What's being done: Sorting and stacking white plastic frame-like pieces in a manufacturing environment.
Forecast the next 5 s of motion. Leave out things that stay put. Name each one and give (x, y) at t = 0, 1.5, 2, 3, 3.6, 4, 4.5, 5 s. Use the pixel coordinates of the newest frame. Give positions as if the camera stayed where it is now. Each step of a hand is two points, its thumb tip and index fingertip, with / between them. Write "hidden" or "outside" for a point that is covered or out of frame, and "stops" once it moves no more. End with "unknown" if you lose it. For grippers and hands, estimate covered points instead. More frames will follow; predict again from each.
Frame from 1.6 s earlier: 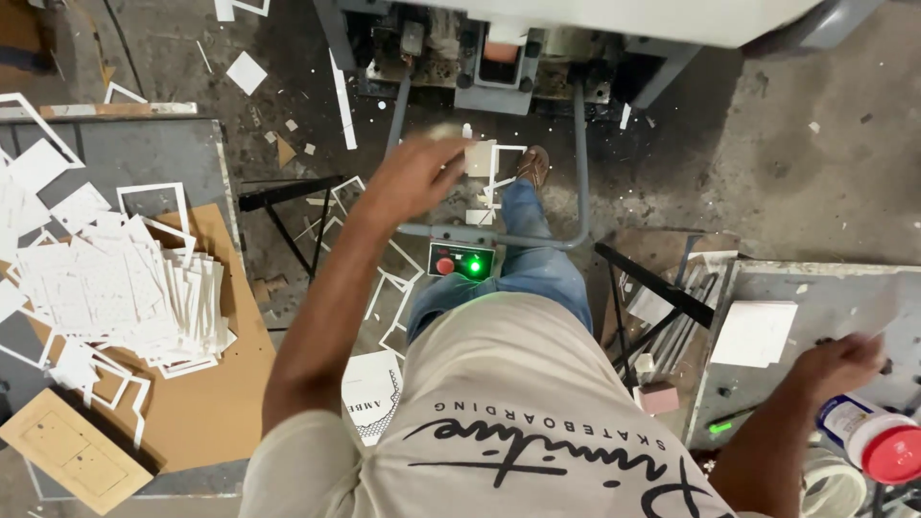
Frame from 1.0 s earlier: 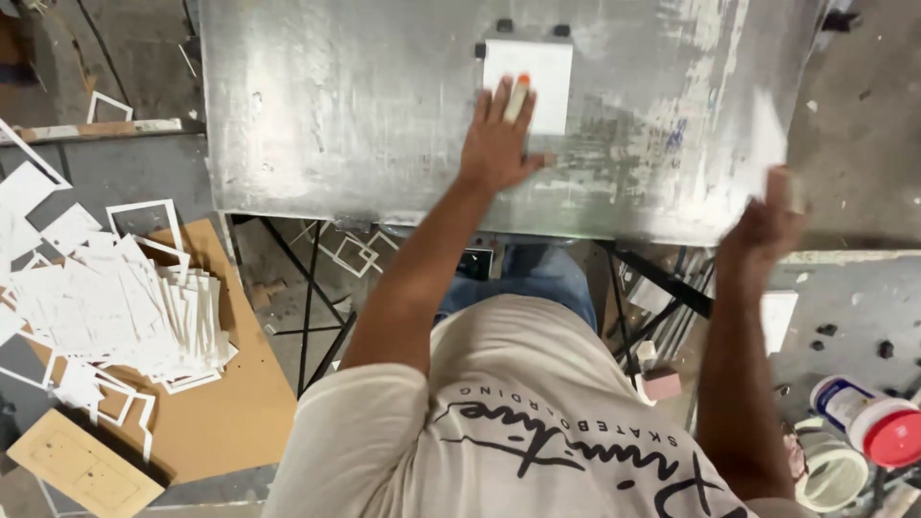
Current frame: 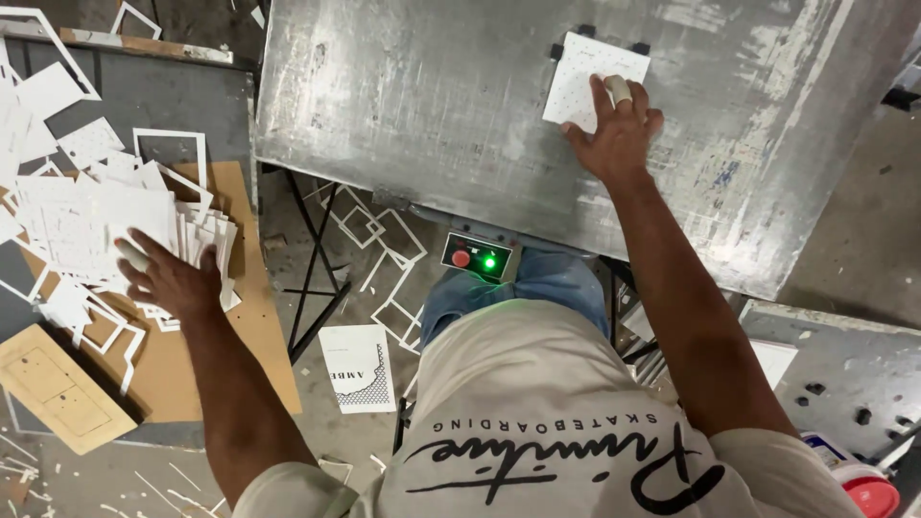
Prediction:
white square card: (596, 82) hidden hidden (481, 204) (141, 224) hidden hidden hidden
white square card: (774, 361) (781, 378) (883, 399) (596, 94) (590, 98) hidden hidden hidden
left hand: (209, 245)/(137, 228) (425, 265)/(422, 242) (515, 217)/(527, 191) (459, 231)/(486, 206) (214, 253)/(148, 238) (383, 266)/(365, 239) (413, 269)/(412, 249) (426, 265)/(426, 244)
right hand: (569, 128)/(597, 81) (728, 368)/(759, 377) (858, 421)/(881, 416) (594, 137)/(585, 108) (574, 134)/(595, 80) (769, 115)/(803, 76) (730, 359)/(792, 378) (739, 363)/(756, 372)

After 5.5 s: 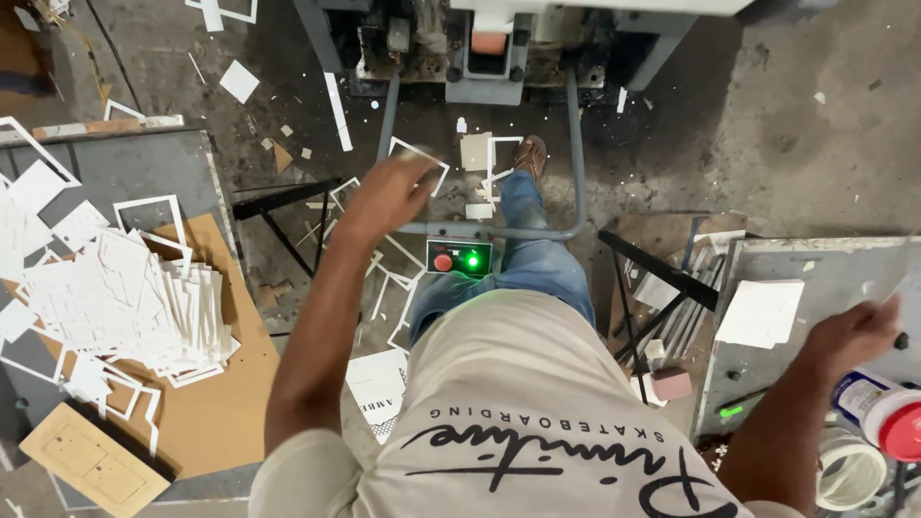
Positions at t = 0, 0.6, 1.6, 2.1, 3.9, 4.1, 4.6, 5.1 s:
white square card: hidden (520, 61) (105, 273) hidden hidden hidden hidden hidden
white square card: (892, 288) (812, 133) (486, 50) hidden hidden (526, 51) (473, 205) (132, 271)
white square card: (760, 312) (760, 312) (760, 312) (760, 312) (908, 208) (816, 141) (557, 98) (514, 72)
left hand: (434, 186)/(440, 163) (558, 136)/(534, 64) (166, 281)/(103, 270) (334, 275)/(313, 252) unknown
right hand: (871, 315)/(885, 301) (817, 186)/(805, 187) (511, 108)/(510, 62) outside (886, 253)/(868, 264) (814, 207)/(815, 182) (573, 139)/(565, 107) (531, 119)/(519, 84)

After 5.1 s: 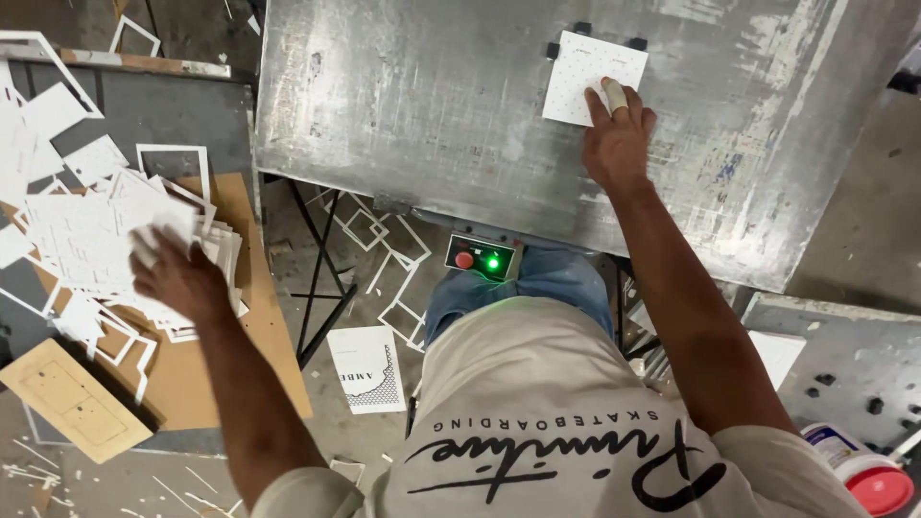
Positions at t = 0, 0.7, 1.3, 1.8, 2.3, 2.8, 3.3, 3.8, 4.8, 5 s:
white square card: (594, 81) hidden hidden hidden hidden (599, 130) (430, 180) (132, 233) hidden hidden
white square card: (776, 357) (776, 357) (786, 366) (754, 366) outside (807, 174) (599, 86) (585, 84) hidden hidden
left hand: (193, 241)/(146, 236) (404, 266)/(397, 243) (408, 261)/(405, 240) (421, 256)/(422, 236) (657, 98)/(695, 48) (600, 219)/(598, 148) (416, 217)/(429, 189) (240, 265)/(189, 249) (399, 261)/(396, 243) (414, 260)/(415, 240)
right hand: (595, 131)/(591, 92) (805, 132)/(861, 106) (750, 368)/(772, 373) (763, 381)/(755, 385) (912, 362)/(920, 349) (793, 217)/(807, 197) (599, 132)/(591, 99) (566, 120)/(596, 65) (736, 360)/(779, 375) (766, 371)/(759, 380)

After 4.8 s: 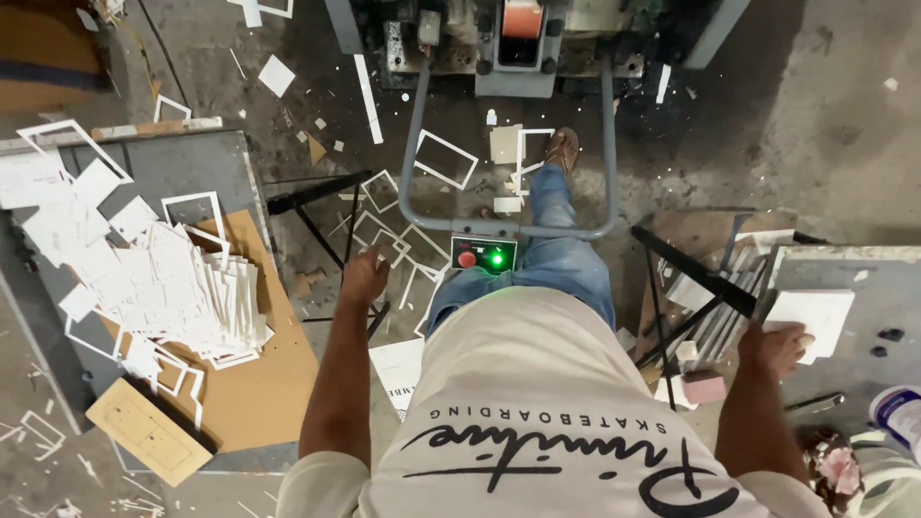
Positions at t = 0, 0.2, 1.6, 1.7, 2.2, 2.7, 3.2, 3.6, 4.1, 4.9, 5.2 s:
white square card: hidden hidden (533, 132) (520, 171) (248, 204) hidden hidden hidden hidden hidden hidden
white square card: (809, 321) (813, 319) (745, 106) (657, 89) (508, 54) (505, 27) hidden hidden hidden (532, 48) (530, 83)
white square card: hidden hidden (782, 308) (782, 308) (782, 308) (782, 308) (782, 308) (809, 324) (785, 331) outside (729, 120)
left hand: (386, 263)/(381, 246) (398, 259)/(397, 240) (548, 216)/(535, 142) (522, 232)/(521, 178) (249, 221)/(239, 224) (290, 279)/(254, 267) (406, 284)/(402, 264) (395, 271)/(391, 253) (406, 265)/(406, 249) (572, 109)/(562, 41) (567, 189)/(545, 116)
right hand: (753, 315)/(807, 325) (789, 322)/(785, 333) (753, 161)/(759, 134) (673, 140)/(673, 111) (540, 103)/(526, 70) (519, 66)/(545, 4) (721, 173)/(781, 141) (754, 323)/(818, 324) (823, 345)/(814, 352) outside (754, 155)/(756, 133)

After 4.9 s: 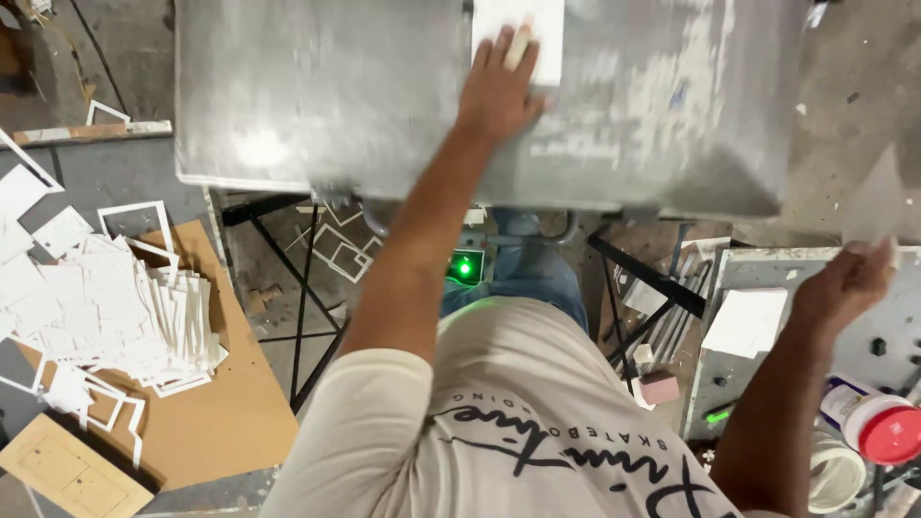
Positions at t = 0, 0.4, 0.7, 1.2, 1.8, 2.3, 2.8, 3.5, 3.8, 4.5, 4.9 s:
white square card: (518, 39) (514, 79) (477, 200) (142, 242) hidden hidden hidden hidden hidden hidden hidden
white square card: (875, 201) (697, 115) (534, 92) (504, 66) hidden hidden hidden (530, 22) (525, 72) (370, 197) (94, 288)
white square card: (745, 321) (745, 321) (745, 321) (745, 321) (745, 321) (767, 313) (763, 310) (814, 332) (742, 275) (486, 69) (471, 68)
left hand: (549, 107)/(539, 42) (544, 186)/(521, 114) (464, 242)/(478, 216) (148, 267)/(136, 250) (320, 294)/(294, 268) (370, 292)/(365, 272) (377, 280)/(372, 257) (504, 157)/(518, 122) (559, 152)/(536, 81) (364, 226)/(373, 200) (130, 302)/(82, 291)
right hand: (863, 247)/(865, 236) (715, 153)/(716, 132) (550, 137)/(538, 104) (521, 117)/(506, 78) outside (710, 307)/(780, 321) (729, 315)/(734, 327) (804, 338)/(813, 337) (836, 234)/(830, 220) (524, 117)/(510, 87) (506, 117)/(509, 68)

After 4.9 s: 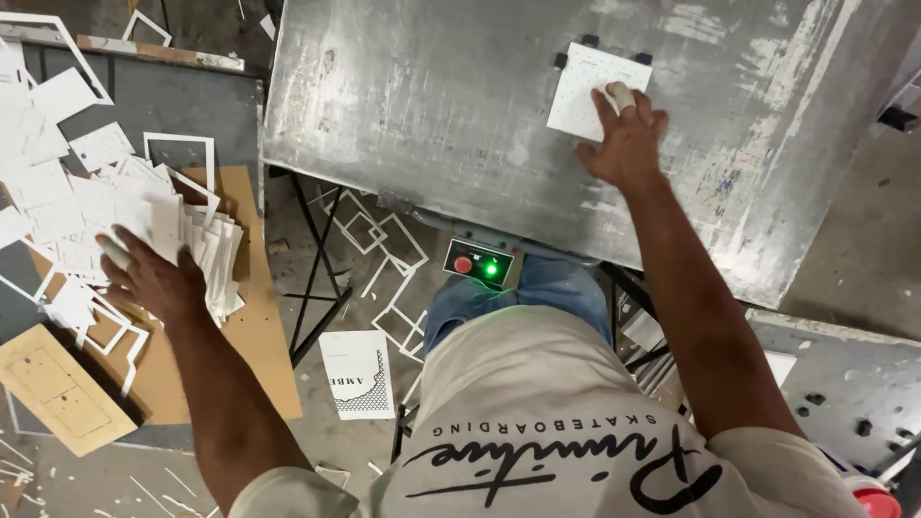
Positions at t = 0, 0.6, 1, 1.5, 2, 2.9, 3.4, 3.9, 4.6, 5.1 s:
white square card: (599, 92) hidden hidden hidden hidden (532, 212) (157, 221) hidden hidden hidden
white square card: (779, 367) (779, 367) (777, 386) (769, 382) (739, 324) (635, 120) (605, 95) hidden hidden hidden
white square card: hidden hidden hidden hidden (788, 380) (788, 380) (788, 380) (785, 383) (782, 385) (818, 401)
left hand: (171, 245)/(131, 227) (413, 274)/(410, 245) (411, 264)/(418, 247) (430, 253)/(438, 236) (628, 149)/(661, 113) (495, 238)/(521, 212) (192, 245)/(160, 227) (331, 253)/(299, 226) (414, 267)/(416, 245) (429, 257)/(433, 237)
right hand: (586, 137)/(600, 89) (685, 158)/(724, 124) (715, 367)/(777, 387) (759, 392)/(753, 396) outside/(916, 367) (622, 162)/(616, 134) (601, 144)/(597, 108) unknown

